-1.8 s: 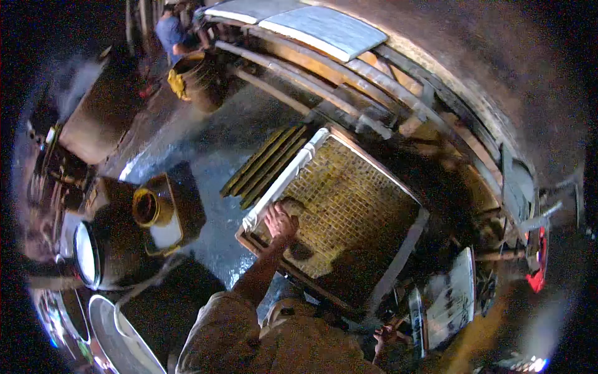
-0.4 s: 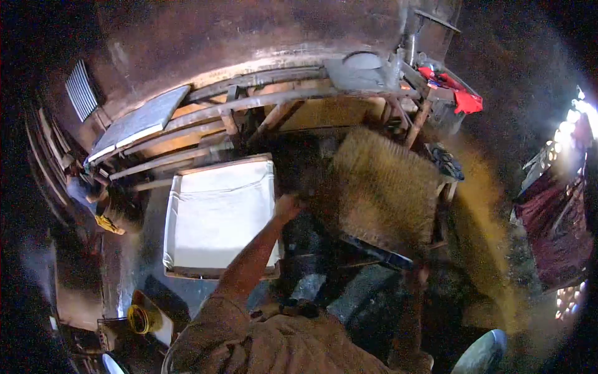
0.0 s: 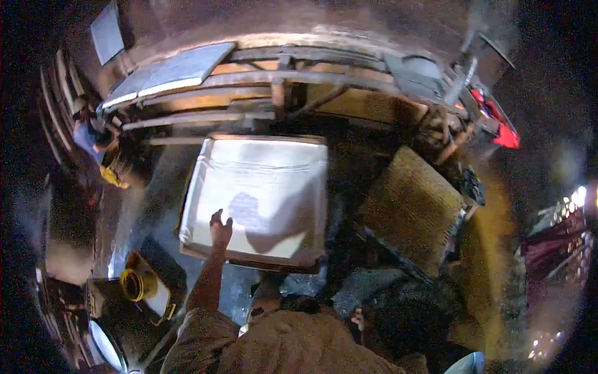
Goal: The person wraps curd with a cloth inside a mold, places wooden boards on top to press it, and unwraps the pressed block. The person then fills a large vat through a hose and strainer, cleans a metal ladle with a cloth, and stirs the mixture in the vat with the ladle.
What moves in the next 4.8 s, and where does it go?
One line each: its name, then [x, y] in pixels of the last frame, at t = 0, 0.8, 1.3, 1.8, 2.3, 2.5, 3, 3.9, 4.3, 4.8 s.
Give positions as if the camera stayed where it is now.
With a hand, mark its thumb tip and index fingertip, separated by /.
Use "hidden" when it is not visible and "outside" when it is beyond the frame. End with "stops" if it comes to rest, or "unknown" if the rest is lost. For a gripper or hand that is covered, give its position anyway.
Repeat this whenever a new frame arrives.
white cloth: [257, 199] [252, 193] [250, 190] [246, 199] [237, 245] [248, 245] [255, 207] [253, 195] [257, 195] [254, 158]
left hand: [231, 218]/[221, 207] [225, 206]/[218, 191] [232, 202]/[224, 186] [185, 196]/[183, 193] [158, 281]/[159, 279] [174, 288]/[175, 287] [183, 221]/[186, 216] [180, 199]/[181, 197] [186, 162]/[181, 165] [180, 92]/[190, 91]
right hand: [381, 280]/[378, 281] [315, 185]/[314, 175] [301, 196]/[302, 188] [317, 234]/[315, 222] [339, 333]/[338, 324] [319, 327]/[321, 319] [311, 246]/[315, 241] [332, 143]/[334, 137] [338, 173]/[342, 168] [354, 95]/[355, 91]

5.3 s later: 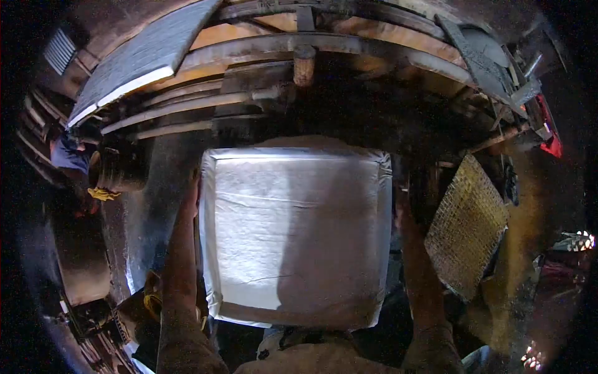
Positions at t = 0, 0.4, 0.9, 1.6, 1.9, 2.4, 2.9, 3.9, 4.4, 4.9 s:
white cloth: [295, 234] [298, 235] [294, 236] [295, 234] [292, 232] [294, 235] [291, 234] [248, 189] stops
left hand: [197, 174]/[200, 172] [187, 180]/[184, 181] [200, 229]/[200, 230] [197, 232]/[194, 235] [189, 231]/[190, 233] [203, 264]/[199, 263] [201, 290]/[201, 284] [245, 364]/[246, 362] outside/[261, 373] outside/[218, 372]
right hand: [392, 195]/[393, 187] [413, 200]/[412, 194] [392, 272]/[394, 266] [382, 316]/[385, 316] [380, 299]/[383, 299] [377, 298]/[380, 297] [378, 296]/[382, 294] [308, 328]/[310, 323] [174, 331]/[174, 324] [181, 285]/[182, 281]

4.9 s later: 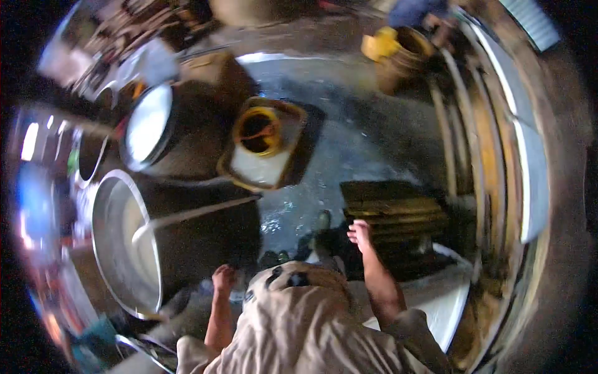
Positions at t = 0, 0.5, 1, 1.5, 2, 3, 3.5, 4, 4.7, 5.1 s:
white cloth: [439, 295] [439, 295] [439, 295] [439, 295] [439, 295] [439, 295] [439, 295] [439, 295] [408, 278] [400, 271]
wooden board with battens: [385, 194] [385, 194] [391, 190] [369, 230] [390, 308] [400, 311] [395, 306] [395, 311] stops
left hand: [226, 268]/[228, 265] [231, 249]/[231, 249] [235, 271]/[233, 266] [271, 236]/[284, 243] [345, 282]/[342, 275] [412, 301]/[423, 291] [413, 306]/[429, 301] [413, 309]/[428, 298] [364, 290]/[362, 290] [359, 339]/[359, 334]
right hand: [353, 225]/[354, 222] [376, 207]/[376, 209] [374, 194]/[375, 193] [440, 268]/[435, 260] outside [395, 373]/outside [403, 358]/[410, 360] [434, 336]/[441, 334] [484, 252]/[483, 254] [458, 321]/[458, 322]

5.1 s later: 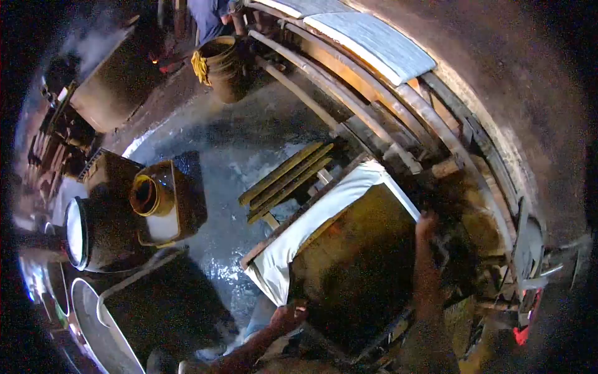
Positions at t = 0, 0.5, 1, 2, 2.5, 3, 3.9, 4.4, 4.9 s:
white cloth: [313, 220] [323, 226] [323, 226] [323, 226] [367, 301] [264, 229] [250, 315] [383, 187] [383, 187]
square wooden mold: [341, 257] [352, 258] [364, 286] [382, 325] [359, 319] [321, 253] [330, 298] [357, 282] [358, 259]
wooden board with battens: [355, 266] [355, 266] [366, 290] [385, 301] hidden hidden hidden hidden hidden
left hand: [298, 307]/[297, 302] [301, 208]/[296, 198] [327, 237]/[315, 228] [409, 360]/[422, 341] [312, 306]/[327, 297] [231, 288]/[238, 286] [200, 277]/[194, 265] [306, 217]/[310, 202] [308, 177]/[308, 170]
right hand: [419, 214]/[424, 216] [405, 325]/[405, 323] [393, 338]/[392, 336] outside/[432, 368] [306, 354]/[331, 336] [270, 308]/[271, 288] [305, 357]/[316, 344] [405, 286]/[419, 278] [423, 254]/[433, 247]

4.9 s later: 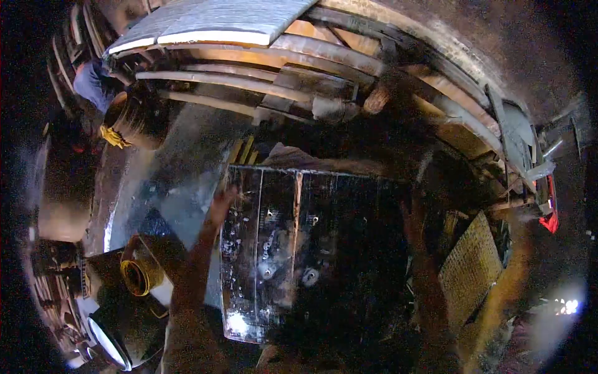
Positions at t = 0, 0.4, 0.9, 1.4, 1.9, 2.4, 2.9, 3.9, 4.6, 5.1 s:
white cloth: [304, 157] [304, 157] [304, 157] [304, 157] [304, 157] [304, 157] [304, 157] [304, 157] [304, 157] [284, 272]
square wooden mold: [316, 257] [319, 265] [319, 276] [420, 336] [534, 348] [496, 327] [488, 303] [485, 298] [468, 289] [468, 289]
left hand: [230, 195]/[229, 185] [232, 258]/[235, 253] [212, 256]/[223, 246] [264, 328]/[272, 310] [426, 317]/[433, 313] [469, 336]/[472, 327] [456, 305]/[452, 298] [441, 327]/[438, 323] [283, 331]/[284, 328] [237, 293]/[241, 290]
right hand: [396, 209]/[405, 196] [394, 269]/[400, 259] [399, 268]/[401, 257] [483, 335]/[484, 321] unknown

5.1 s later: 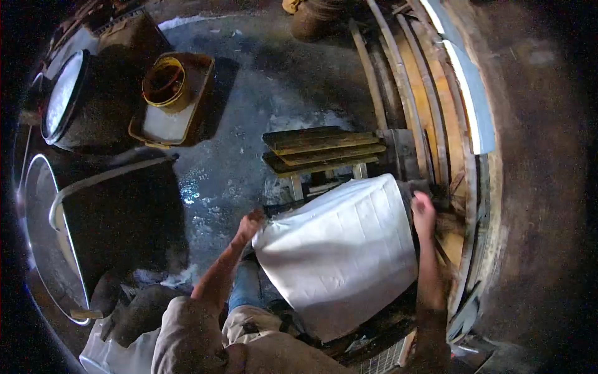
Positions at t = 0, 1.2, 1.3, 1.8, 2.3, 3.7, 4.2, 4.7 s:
white cloth: [336, 252] [357, 267] [365, 285] [388, 346] outside [299, 335] hidden hidden
white hose: [98, 179] [98, 179] [98, 179] [98, 179] [98, 179] [98, 179] [98, 179] [70, 189]
left hand: [258, 217]/[261, 217] [288, 322]/[292, 313] [308, 349]/[312, 341] outside outside [158, 316]/[160, 311] [135, 318]/[135, 311] [99, 305]/[99, 300]
right hand: [412, 204]/[414, 197] [440, 212]/[442, 207] [443, 231]/[447, 228] [464, 305]/[464, 302] [458, 368]/[461, 364] [272, 316]/[272, 315] [156, 253]/[155, 246] [57, 203]/[55, 196]

